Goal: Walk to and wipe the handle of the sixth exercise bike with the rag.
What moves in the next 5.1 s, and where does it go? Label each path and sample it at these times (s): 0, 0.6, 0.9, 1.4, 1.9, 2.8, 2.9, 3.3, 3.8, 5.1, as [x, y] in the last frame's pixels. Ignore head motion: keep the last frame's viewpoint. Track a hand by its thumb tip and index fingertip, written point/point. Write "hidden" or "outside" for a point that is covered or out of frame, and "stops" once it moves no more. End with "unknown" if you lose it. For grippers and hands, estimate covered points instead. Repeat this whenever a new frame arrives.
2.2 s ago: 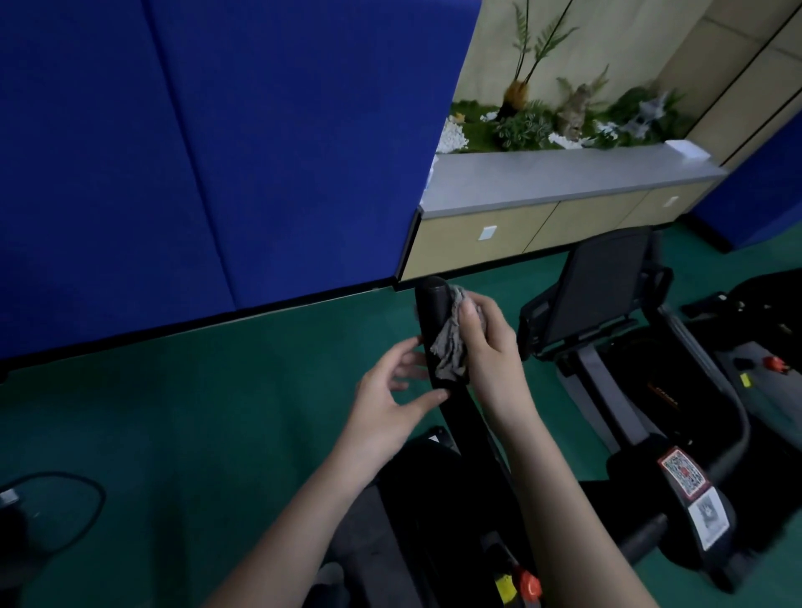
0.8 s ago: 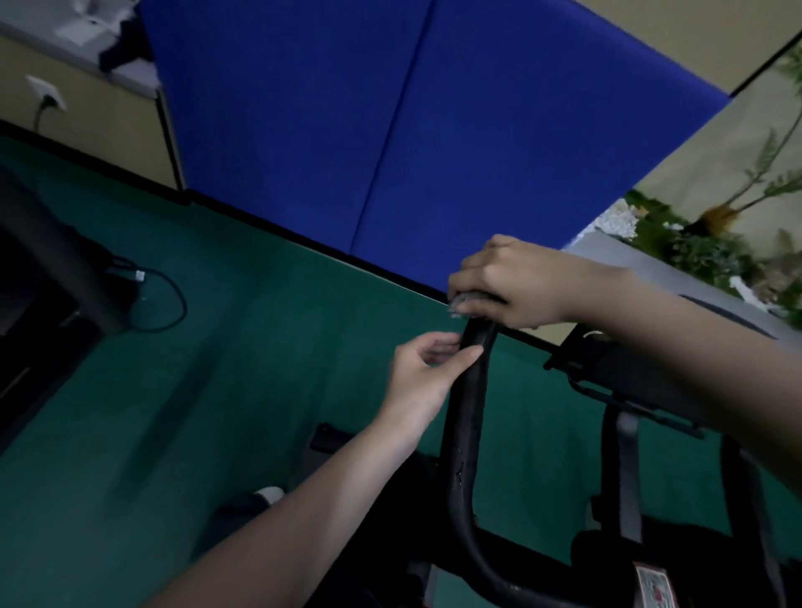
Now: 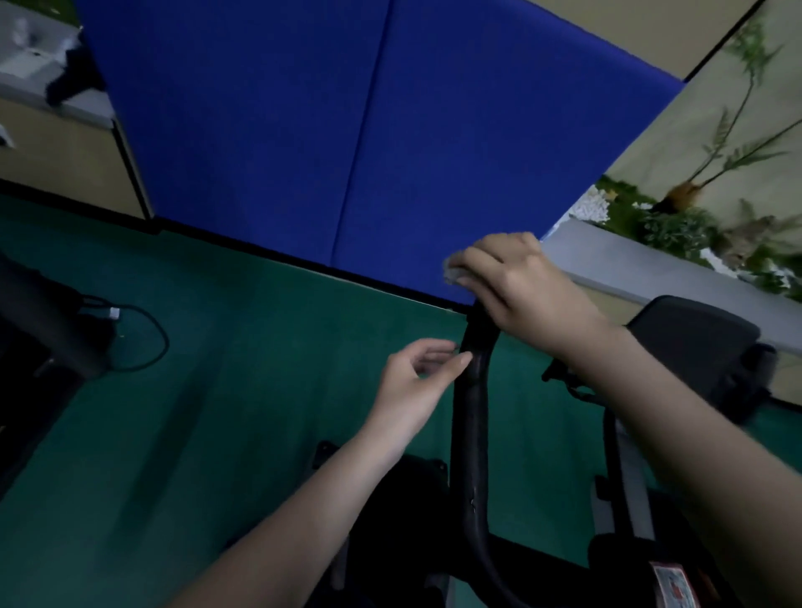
gray cleaning rag: [454, 270] [503, 308] [501, 333] [471, 381] [465, 423] [476, 426] [476, 437] [472, 443] [484, 454] [421, 432]
left hand: [466, 354]/[457, 346] [468, 334]/[474, 317] [440, 301]/[450, 290] [488, 310]/[489, 294] [485, 325]/[483, 295] [516, 350]/[503, 341] [515, 347]/[490, 341] stops
right hand: [459, 271]/[453, 268] [525, 279]/[509, 279] [509, 302]/[494, 297] [481, 358]/[498, 354] [479, 393]/[494, 379] [494, 390]/[487, 390] [497, 397]/[496, 395] [499, 406]/[494, 415] [487, 449]/[506, 455] [442, 417]/[435, 451]

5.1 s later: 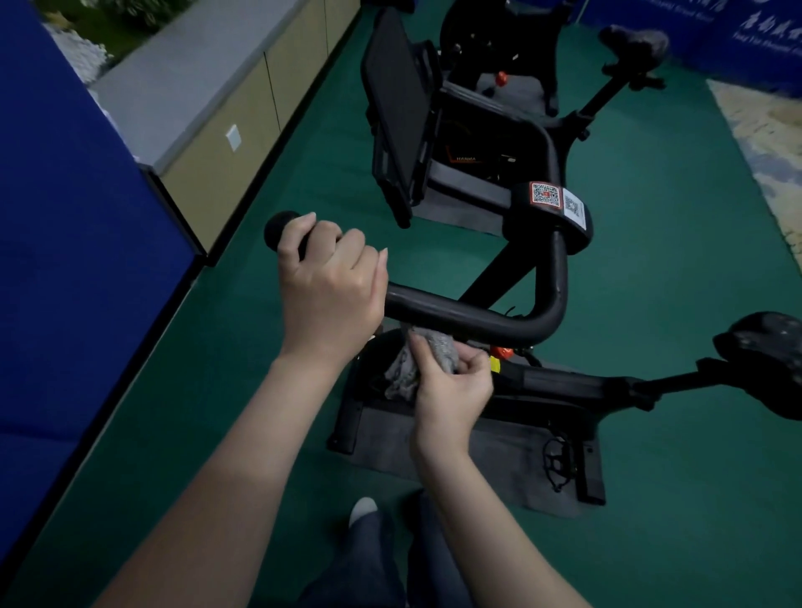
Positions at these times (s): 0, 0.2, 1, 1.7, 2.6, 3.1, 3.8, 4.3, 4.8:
gray cleaning rag: [424, 357] [424, 358] [497, 375] [584, 365] [565, 315] [573, 315] [568, 306] [497, 292] [485, 288]
left hand: [372, 239]/[354, 258] [372, 239]/[354, 258] [371, 240]/[352, 259] [442, 286]/[422, 285] stops
right hand: [412, 334]/[443, 347] [413, 334]/[442, 351] [483, 352]/[514, 363] [584, 354]/[618, 349] [576, 317]/[585, 307] [581, 323]/[588, 316] [570, 312]/[582, 294] [486, 291]/[473, 277] [471, 285]/[471, 286]

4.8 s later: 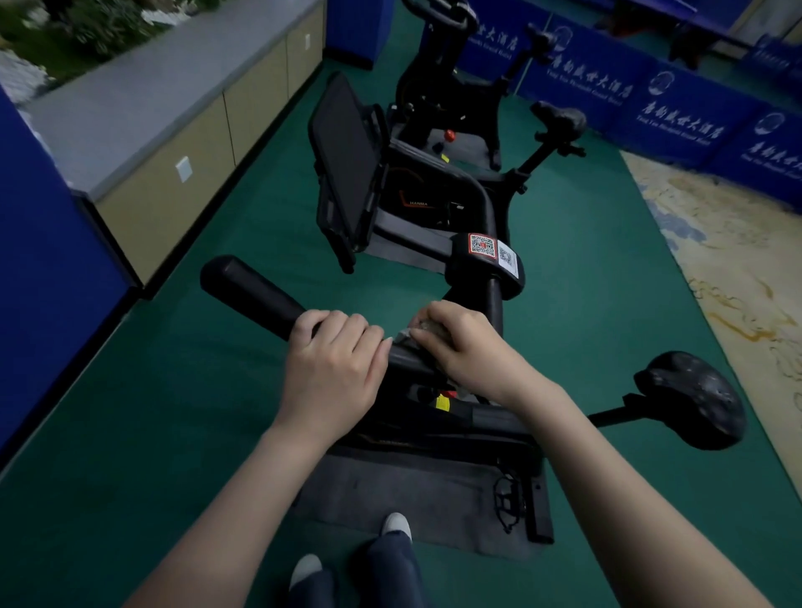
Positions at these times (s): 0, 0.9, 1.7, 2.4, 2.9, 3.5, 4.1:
gray cleaning rag: [426, 332] [453, 343] [476, 303] [494, 284] [513, 314] [510, 324] [488, 353]
left hand: [379, 327]/[366, 334] [382, 328]/[368, 336] [443, 333]/[426, 363] [443, 334]/[426, 357] [480, 341]/[455, 361] stops
right hand: [412, 328]/[413, 330] [458, 341]/[451, 344] [487, 308]/[479, 301] [501, 294]/[498, 279] [522, 318]/[527, 306] [513, 323]/[522, 313] [471, 342]/[477, 328]

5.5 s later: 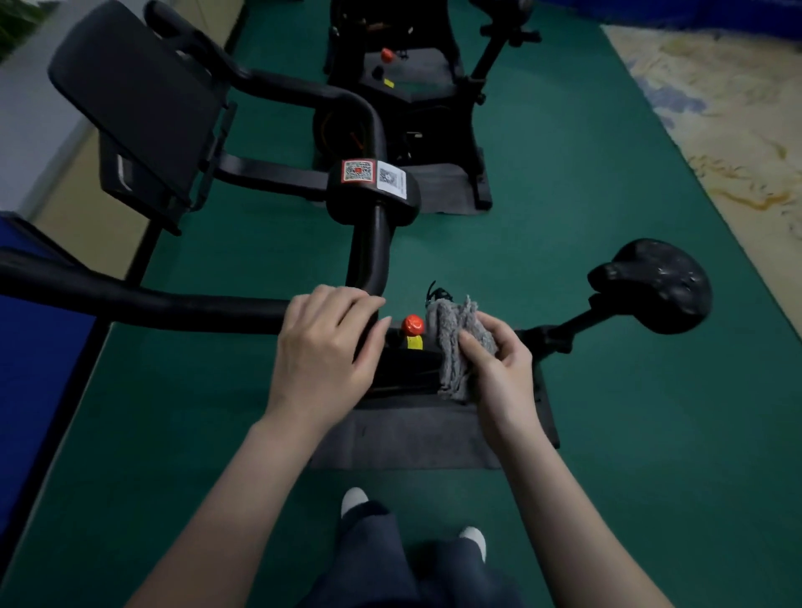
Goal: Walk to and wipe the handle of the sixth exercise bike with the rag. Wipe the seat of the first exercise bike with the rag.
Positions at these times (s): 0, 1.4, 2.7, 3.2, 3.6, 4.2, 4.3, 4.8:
gray cleaning rag: [456, 343] outside outside [799, 229] [733, 229] [708, 267] [710, 285] [688, 304]
left hand: [379, 314]/[373, 301] [692, 378]/[661, 347] [786, 337]/[744, 326] [729, 309]/[691, 308] [719, 310]/[686, 319] [717, 314]/[700, 335] [712, 320]/[695, 338] [705, 300]/[675, 329]
right hand: [458, 331]/[464, 313] outside outside [788, 222]/[789, 209] [722, 227]/[723, 218] [712, 266]/[704, 269] [710, 281]/[709, 286] [693, 296]/[689, 304]

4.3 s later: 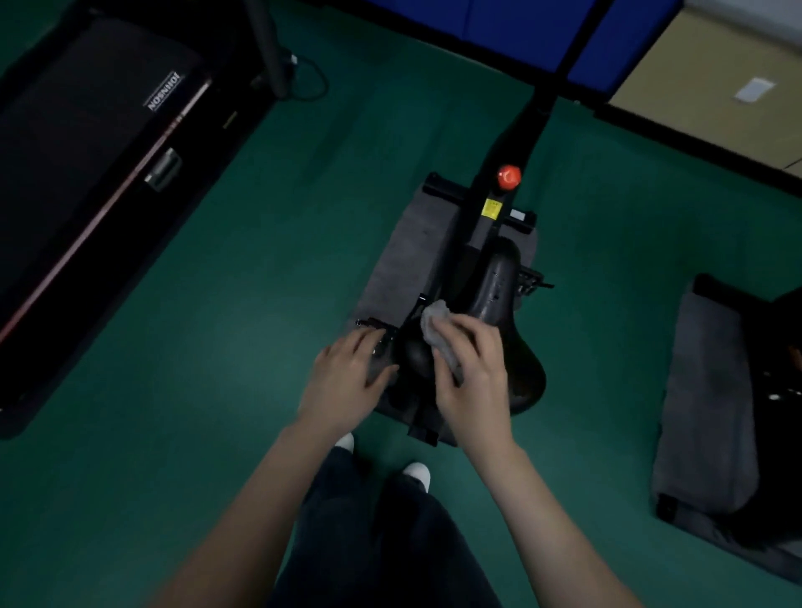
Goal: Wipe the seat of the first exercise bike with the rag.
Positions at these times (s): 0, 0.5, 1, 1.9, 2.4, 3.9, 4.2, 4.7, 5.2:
gray cleaning rag: [441, 332] [427, 325] [445, 302] [491, 270] [525, 241] [498, 339] [508, 352] [526, 361] [534, 326]
left hand: [391, 367]/[379, 331] [419, 389]/[401, 326] [424, 340]/[417, 313] [451, 315]/[451, 301] [449, 317]/[449, 303] [446, 318]/[449, 305] [446, 318]/[449, 305] [448, 315]/[450, 304] [442, 318]/[449, 305]
right hand: [446, 350]/[441, 319] [434, 348]/[426, 323] [464, 319]/[446, 302] [502, 292]/[490, 269] [523, 242]/[522, 229] [489, 356]/[498, 331] [500, 358]/[516, 341] [527, 367]/[528, 350] [524, 322]/[520, 312]

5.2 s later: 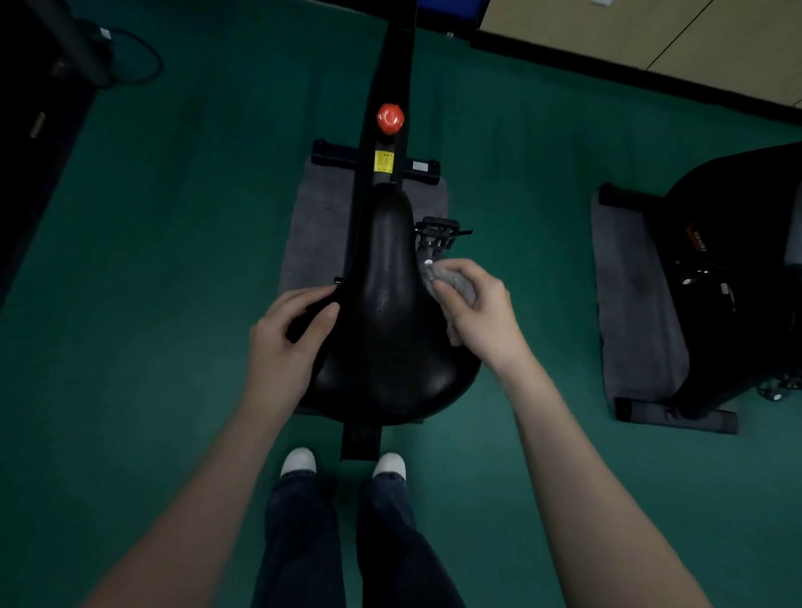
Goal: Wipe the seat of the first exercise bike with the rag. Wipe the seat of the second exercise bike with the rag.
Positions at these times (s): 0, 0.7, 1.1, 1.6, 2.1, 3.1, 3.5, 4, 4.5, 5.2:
gray cleaning rag: [450, 285] [489, 347] [483, 377] [412, 431] [372, 410] [288, 324] [262, 343] [271, 327] [367, 305] outside
left hand: [334, 309]/[339, 289] [334, 308]/[340, 290] [333, 306]/[337, 292] [295, 392]/[293, 327] [318, 406]/[294, 324] [319, 407]/[284, 328] [323, 410]/[290, 338] [339, 403]/[281, 344] [314, 402]/[282, 334] [358, 517]/[363, 426]
right hand: [437, 284]/[430, 273] [487, 352]/[489, 331] [485, 384]/[497, 365] [401, 437]/[457, 427] [347, 420]/[387, 405] [301, 346]/[279, 318] [247, 359]/[255, 341] [259, 339]/[264, 329] [371, 317]/[368, 310] [611, 598]/outside

